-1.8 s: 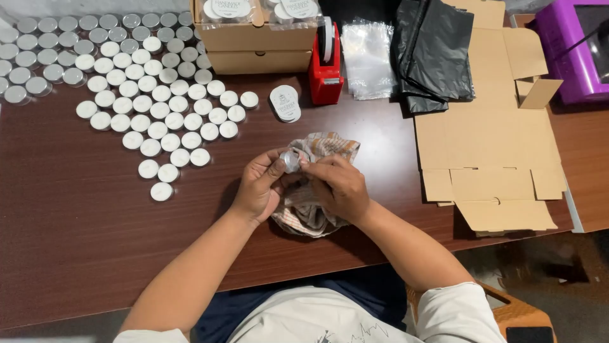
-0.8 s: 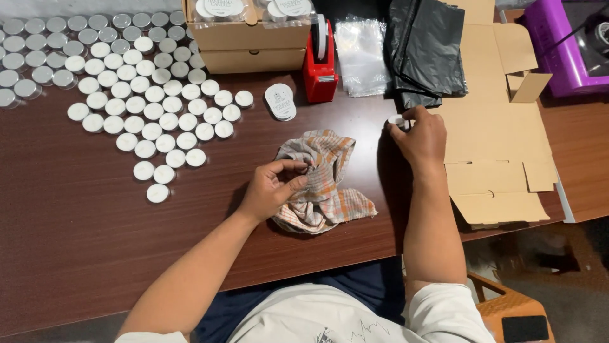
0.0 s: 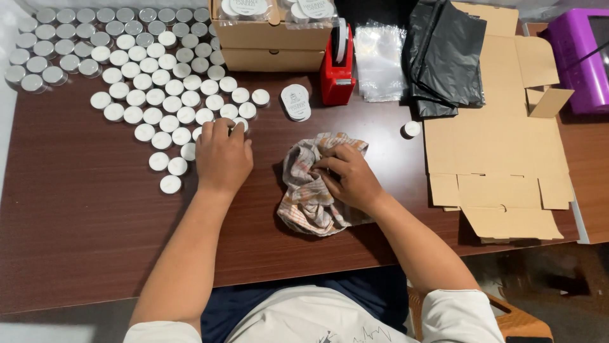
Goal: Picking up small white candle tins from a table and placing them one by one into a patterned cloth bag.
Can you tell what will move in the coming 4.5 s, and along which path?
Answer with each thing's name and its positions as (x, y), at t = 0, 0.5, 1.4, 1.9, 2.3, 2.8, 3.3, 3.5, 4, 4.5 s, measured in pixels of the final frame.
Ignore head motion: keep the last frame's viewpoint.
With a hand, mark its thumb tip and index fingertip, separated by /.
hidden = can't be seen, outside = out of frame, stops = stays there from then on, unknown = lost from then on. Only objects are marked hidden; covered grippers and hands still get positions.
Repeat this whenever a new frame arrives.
small white candle tin: (240, 126) (250, 141) (306, 166) (306, 163) stops
left hand: (245, 142)/(239, 129) (253, 149)/(246, 147) (302, 166)/(309, 155) (306, 160)/(311, 153) (301, 155)/(306, 152) stops
right hand: (317, 170)/(315, 167) (322, 172)/(320, 164) (324, 164)/(329, 138) (317, 162)/(313, 148) (310, 169)/(306, 165) (318, 159)/(311, 154) (307, 175)/(301, 173) (316, 163)/(309, 156) (314, 166)/(308, 160) (309, 172)/(303, 168)

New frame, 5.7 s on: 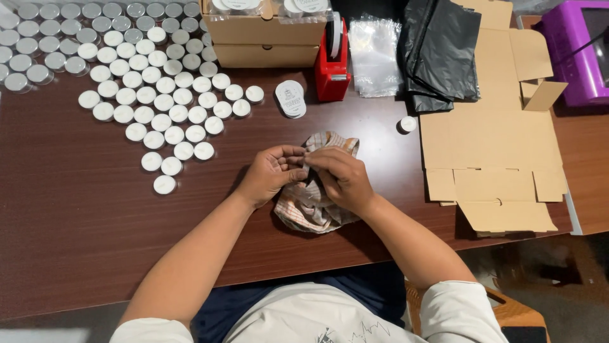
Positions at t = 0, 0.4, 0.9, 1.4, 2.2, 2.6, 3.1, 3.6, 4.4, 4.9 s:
small white candle tin: (305, 163) (304, 165) (306, 162) (302, 163) (306, 162) (304, 162) (291, 148) (294, 151) (289, 146) (296, 154)
left hand: (309, 173)/(306, 151) (307, 172)/(305, 150) (307, 169)/(303, 148) (305, 168)/(302, 147) (308, 170)/(304, 147) (308, 169)/(303, 145) (292, 152)/(293, 138) (296, 154)/(297, 140) (287, 148)/(291, 137) (298, 153)/(302, 144)
right hand: (315, 163)/(305, 161) (310, 168)/(302, 167) (316, 157)/(307, 154) (308, 172)/(300, 170) (316, 159)/(306, 154) (311, 161)/(303, 158) (301, 171)/(296, 152) (297, 177)/(295, 149) (294, 191)/(292, 158) (294, 182)/(297, 142)

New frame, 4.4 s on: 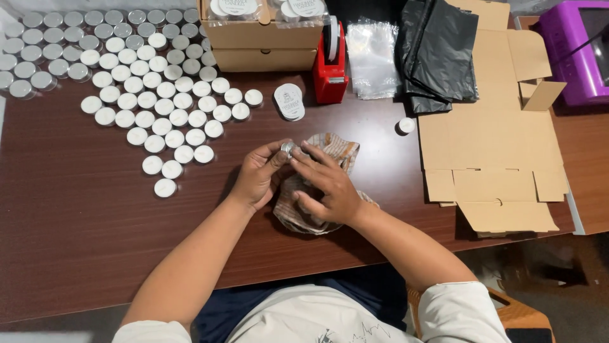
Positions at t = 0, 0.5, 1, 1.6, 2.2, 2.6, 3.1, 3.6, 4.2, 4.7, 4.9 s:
left hand: (285, 151)/(289, 140) (296, 155)/(300, 146) (285, 147)/(289, 138) (288, 148)/(296, 144) (286, 145)/(299, 151) (292, 145)/(304, 152) (283, 144)/(293, 146) (291, 154)/(291, 139) (296, 162)/(289, 142) (292, 159)/(283, 140) (298, 162)/(290, 141)
right hand: (292, 192)/(290, 160) (292, 184)/(294, 144) (287, 198)/(287, 157) (289, 198)/(288, 156) (287, 191)/(287, 151) (291, 194)/(291, 153) (292, 190)/(291, 152) (288, 192)/(288, 154) (292, 187)/(294, 146) (289, 198)/(288, 156) (288, 192)/(291, 146)

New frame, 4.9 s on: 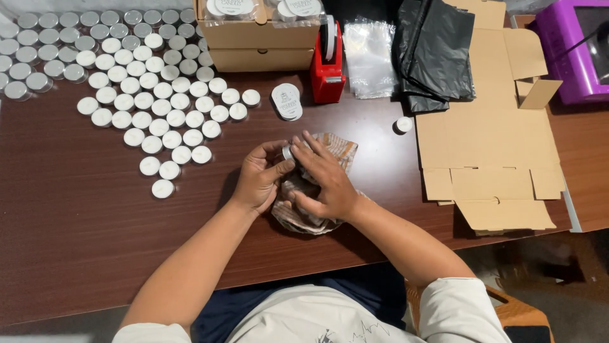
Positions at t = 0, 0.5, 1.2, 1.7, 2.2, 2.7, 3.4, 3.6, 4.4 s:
left hand: (296, 162)/(288, 141) (285, 156)/(279, 138) (281, 150)/(285, 138) (290, 153)/(297, 149) (279, 144)/(291, 144) (284, 148)/(295, 149) (288, 151)/(293, 150) (285, 149)/(290, 143) (293, 164)/(283, 145)
right hand: (286, 192)/(288, 147) (286, 202)/(286, 157) (288, 200)/(285, 158) (286, 195)/(287, 146) (288, 207)/(290, 152) (286, 196)/(298, 136) (288, 194)/(299, 136) (289, 205)/(297, 147) (289, 195)/(299, 140)

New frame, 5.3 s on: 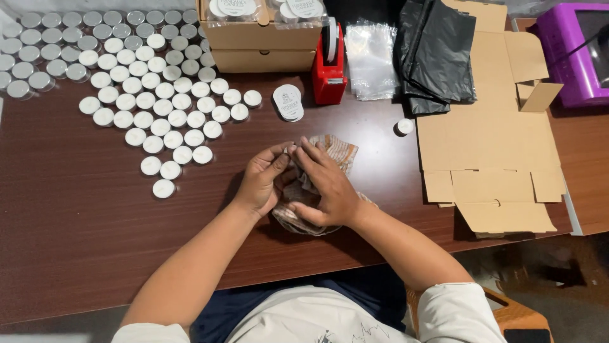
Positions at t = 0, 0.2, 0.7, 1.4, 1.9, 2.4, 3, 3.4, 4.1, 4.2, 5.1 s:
left hand: (290, 153)/(293, 142) (288, 151)/(296, 147) (287, 151)/(294, 148) (289, 153)/(296, 147) (287, 150)/(293, 140) (302, 161)/(299, 145) (288, 147)/(296, 145) (296, 154)/(297, 142) (298, 162)/(288, 143) (294, 160)/(285, 142) (291, 152)/(297, 146)
right hand: (288, 207)/(296, 148) (288, 196)/(298, 138) (286, 207)/(295, 148) (285, 209)/(295, 149) (288, 203)/(300, 143) (286, 199)/(298, 137) (289, 197)/(301, 139) (286, 200)/(298, 140) (288, 195)/(301, 137) (285, 205)/(296, 146) (290, 196)/(301, 138)

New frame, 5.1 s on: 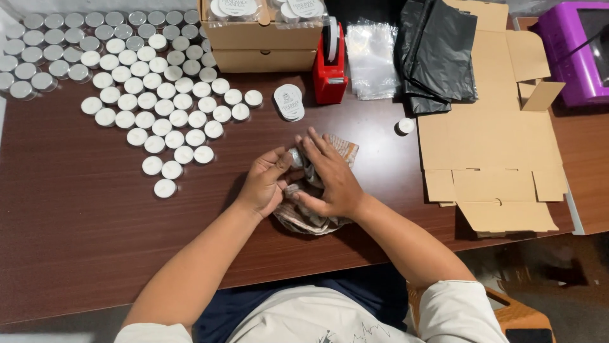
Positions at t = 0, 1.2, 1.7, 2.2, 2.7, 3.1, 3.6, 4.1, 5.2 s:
left hand: (292, 152)/(298, 145) (289, 152)/(297, 146) (295, 157)/(296, 145) (295, 157)/(296, 143) (293, 156)/(292, 141) (302, 158)/(300, 144) (297, 158)/(295, 144) (304, 158)/(303, 148) (303, 159)/(302, 147)
right hand: (292, 196)/(302, 138) (288, 207)/(295, 148) (293, 197)/(303, 137) (289, 209)/(297, 147) (292, 199)/(303, 139) (290, 198)/(304, 135) (287, 210)/(300, 147) (290, 201)/(306, 137) (291, 205)/(306, 138)

